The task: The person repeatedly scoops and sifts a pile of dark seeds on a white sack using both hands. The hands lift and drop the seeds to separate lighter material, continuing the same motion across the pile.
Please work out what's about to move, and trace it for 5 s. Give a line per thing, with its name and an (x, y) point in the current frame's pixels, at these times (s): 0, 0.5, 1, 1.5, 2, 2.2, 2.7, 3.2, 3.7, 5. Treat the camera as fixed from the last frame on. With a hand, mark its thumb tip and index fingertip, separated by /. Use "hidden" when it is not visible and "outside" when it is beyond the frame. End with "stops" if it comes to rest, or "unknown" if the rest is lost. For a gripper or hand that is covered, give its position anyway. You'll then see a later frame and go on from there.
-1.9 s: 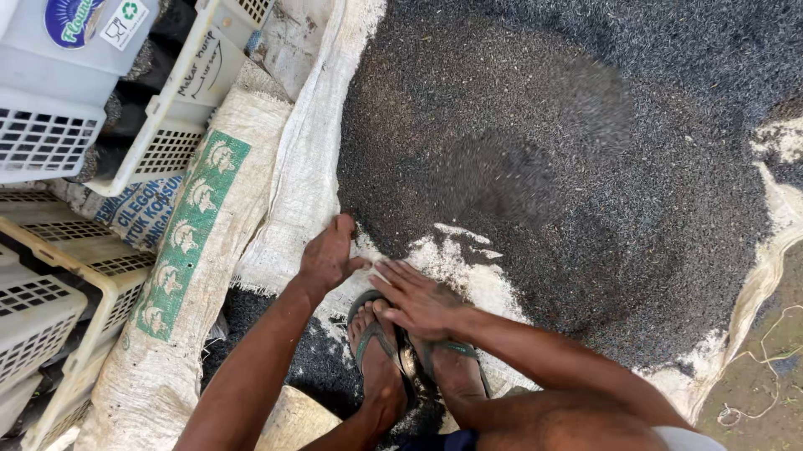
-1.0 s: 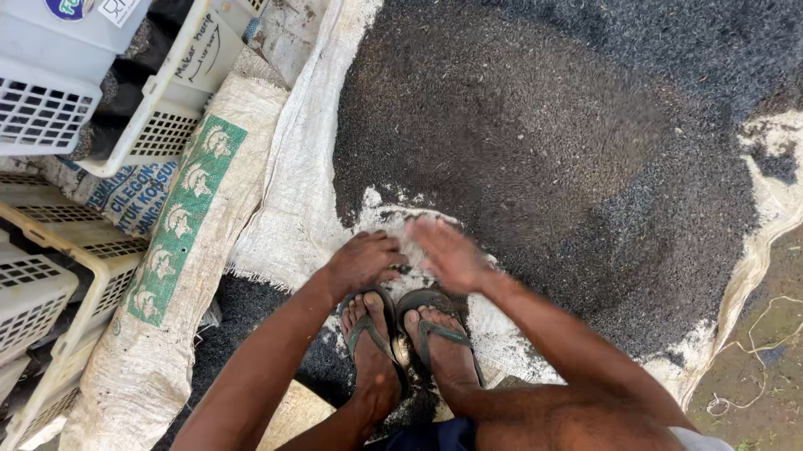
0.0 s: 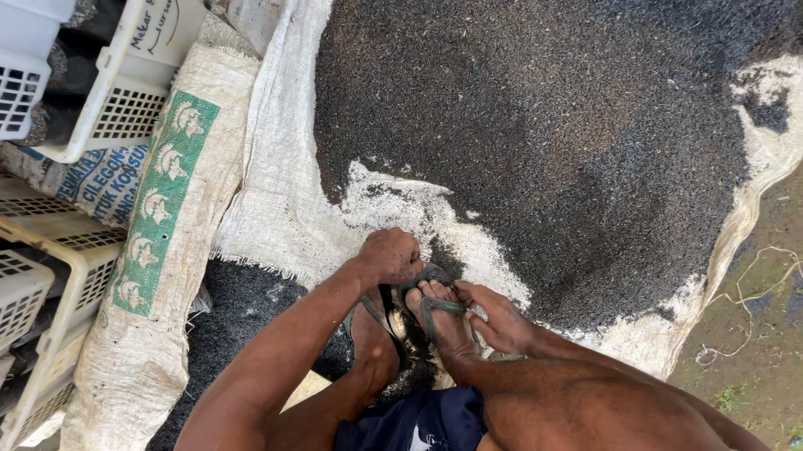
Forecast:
pile of dark seeds: (533, 132) (533, 132) (530, 120) (529, 124) (548, 111) (544, 116) (545, 110) (541, 108) stops
left hand: (422, 269)/(407, 271) (424, 271)/(407, 267) (407, 257)/(421, 241) (418, 236)/(426, 208) (411, 217)/(422, 196) (404, 214)/(417, 195) (408, 228)/(418, 206) (394, 235)/(408, 213) (342, 89)/(329, 68) (422, 142)/(391, 106)
right hand: (472, 308)/(460, 273) (494, 330)/(463, 296) (453, 267)/(440, 230) (465, 195)/(474, 195) (421, 211)/(426, 173) (435, 167)/(444, 156) (424, 187)/(451, 146) (472, 116)/(475, 148) (409, 178)/(423, 134) (596, 144)/(591, 118)

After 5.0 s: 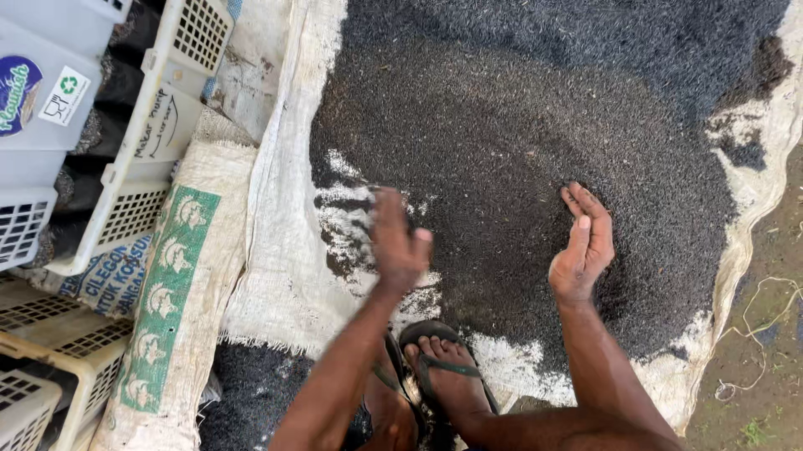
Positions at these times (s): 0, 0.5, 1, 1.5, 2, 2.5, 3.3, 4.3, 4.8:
pile of dark seeds: (527, 175) (524, 180) (536, 184) (569, 194) (576, 175) (587, 146) (579, 182) (550, 182) (558, 194)
left hand: (419, 223)/(385, 190) (336, 127)/(336, 103) (507, 196)/(511, 225) (464, 180)/(458, 143) (549, 220)/(533, 188) (619, 271)/(626, 218) (481, 119)/(485, 102) (444, 98)/(443, 91) (527, 216)/(532, 213)
right hand: (587, 217)/(579, 192) (593, 234)/(576, 211) (644, 200)/(614, 185) (760, 271)/(718, 241) (746, 245)/(718, 226) (653, 254)/(678, 224) (708, 271)/(718, 243) (558, 70)/(547, 70) (557, 198)/(550, 183)

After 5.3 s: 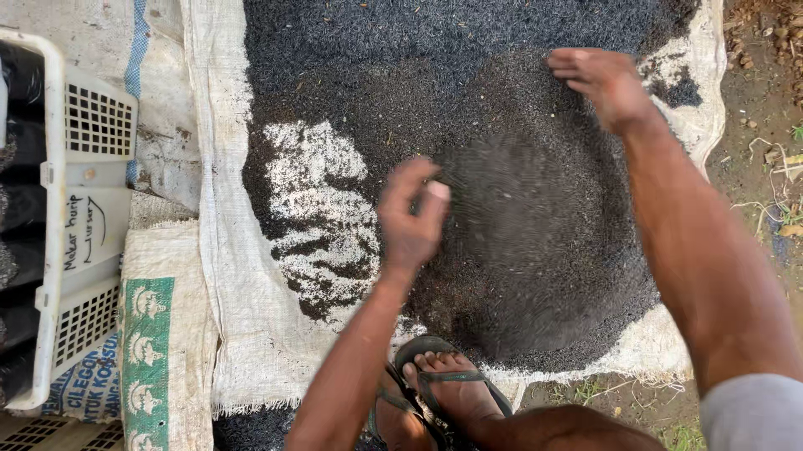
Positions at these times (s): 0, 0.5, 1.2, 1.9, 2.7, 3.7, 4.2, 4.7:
pile of dark seeds: (470, 182) (481, 173) (483, 183) (470, 180) (482, 178) (481, 127) (472, 135) (503, 160)
left hand: (438, 189)/(436, 170) (351, 191)/(347, 164) (414, 214)/(420, 210) (541, 235)/(559, 216) (369, 157)/(346, 132) (576, 244)/(577, 198) (549, 196)/(579, 173) (541, 103)/(516, 91)
right hand: (580, 59)/(558, 56) (530, 98)/(507, 123) (435, 185)/(443, 183) (527, 156)/(519, 123) (384, 163)/(377, 154) (575, 228)/(574, 190) (604, 231)/(603, 214) (579, 186)/(599, 163)

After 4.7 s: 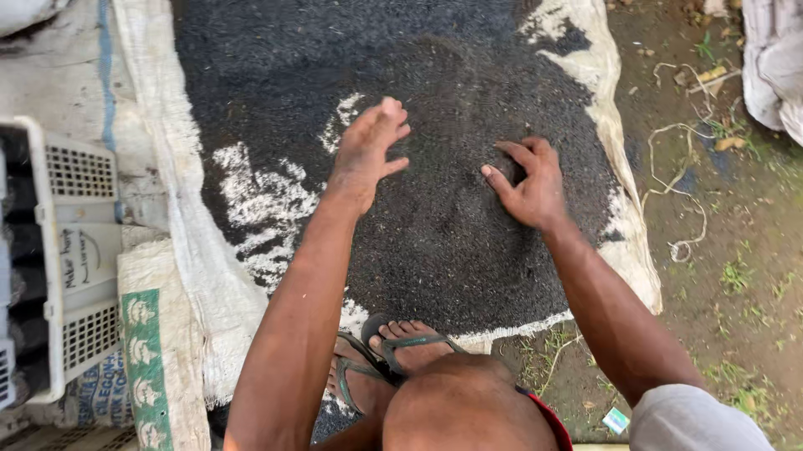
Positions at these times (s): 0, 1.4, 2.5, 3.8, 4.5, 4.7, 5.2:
pile of dark seeds: (408, 163) (440, 142) (440, 142) (353, 116) (361, 90) (339, 75) (357, 80)
left hand: (392, 107)/(398, 104) (146, 186)/(124, 151) (181, 76)/(164, 52) (205, 104)/(168, 69) (316, 128)/(310, 103) (252, 86)/(228, 64) (297, 83)/(283, 57)
right hand: (494, 167)/(507, 142) (299, 307)/(286, 293) (323, 324)/(321, 321) (279, 179)/(276, 117) (320, 113)/(314, 79) (313, 52)/outside (330, 94)/(309, 39)

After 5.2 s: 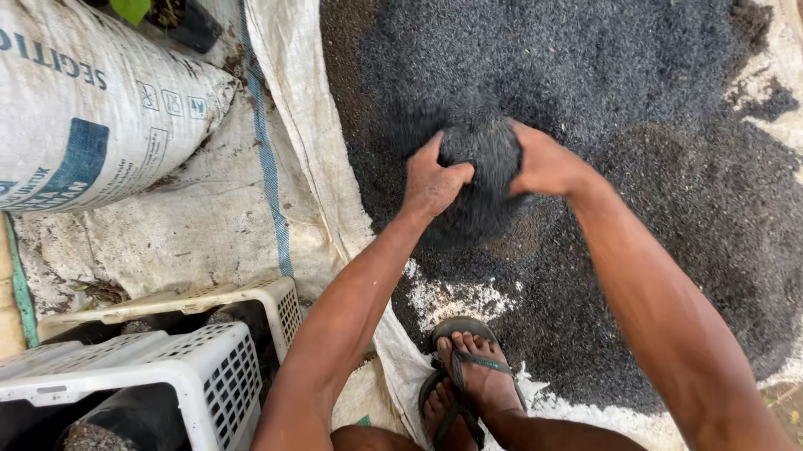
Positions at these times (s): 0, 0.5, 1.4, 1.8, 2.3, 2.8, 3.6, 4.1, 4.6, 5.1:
pile of dark seeds: (540, 182) (531, 168) (550, 168) (557, 179) (549, 178) (543, 179) (552, 174) (541, 184) (553, 194) (558, 192)
left hand: (464, 173)/(444, 133) (341, 104)/(341, 99) (396, 75)/(397, 95) (441, 120)/(414, 142) (481, 88)/(475, 112) (455, 154)/(411, 155) (428, 169)/(377, 165) (452, 140)/(444, 139) (427, 133)/(434, 139) (391, 139)/(375, 133)
right hand: (504, 193)/(487, 124) (586, 131)/(545, 136) (633, 123)/(576, 132) (548, 130)/(514, 139) (537, 169)/(517, 133) (554, 173)/(525, 172) (572, 225)/(550, 215) (541, 169)/(512, 152) (411, 333)/(394, 299) (478, 161)/(491, 130)

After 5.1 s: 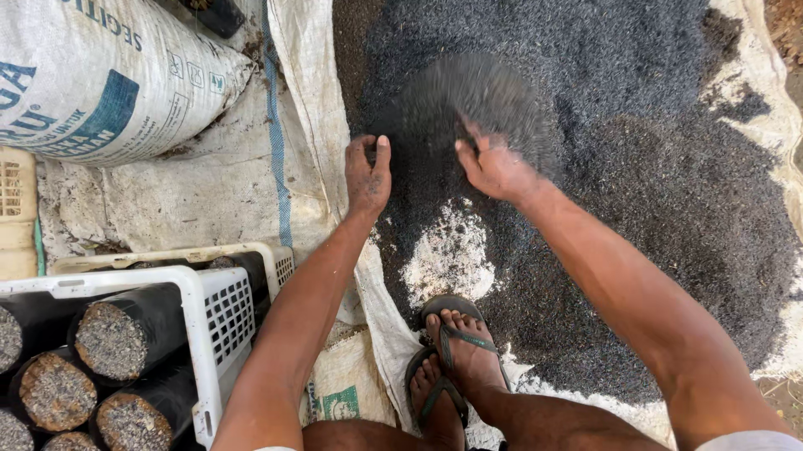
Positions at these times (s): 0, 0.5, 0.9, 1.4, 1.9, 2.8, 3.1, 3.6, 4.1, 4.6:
pile of dark seeds: (546, 169) (547, 157) (535, 140) (525, 123) (535, 123) (551, 152) (559, 160) (560, 168) (554, 157) (561, 166)
left hand: (384, 142)/(371, 142) (343, 172)/(318, 139) (318, 177)/(286, 152) (307, 177)/(280, 151) (320, 181)/(281, 150) (378, 147)/(348, 125) (386, 145)/(371, 137) (445, 147)/(450, 150) (438, 128)/(428, 138) (516, 153)/(516, 150)
right hand: (466, 152)/(476, 124) (378, 228)/(370, 193) (342, 236)/(331, 198) (386, 108)/(412, 70) (400, 146)/(404, 117) (515, 192)/(510, 175) (665, 126)/(641, 119) (575, 125)/(547, 128) (578, 170)/(578, 155) (547, 197)/(539, 158)

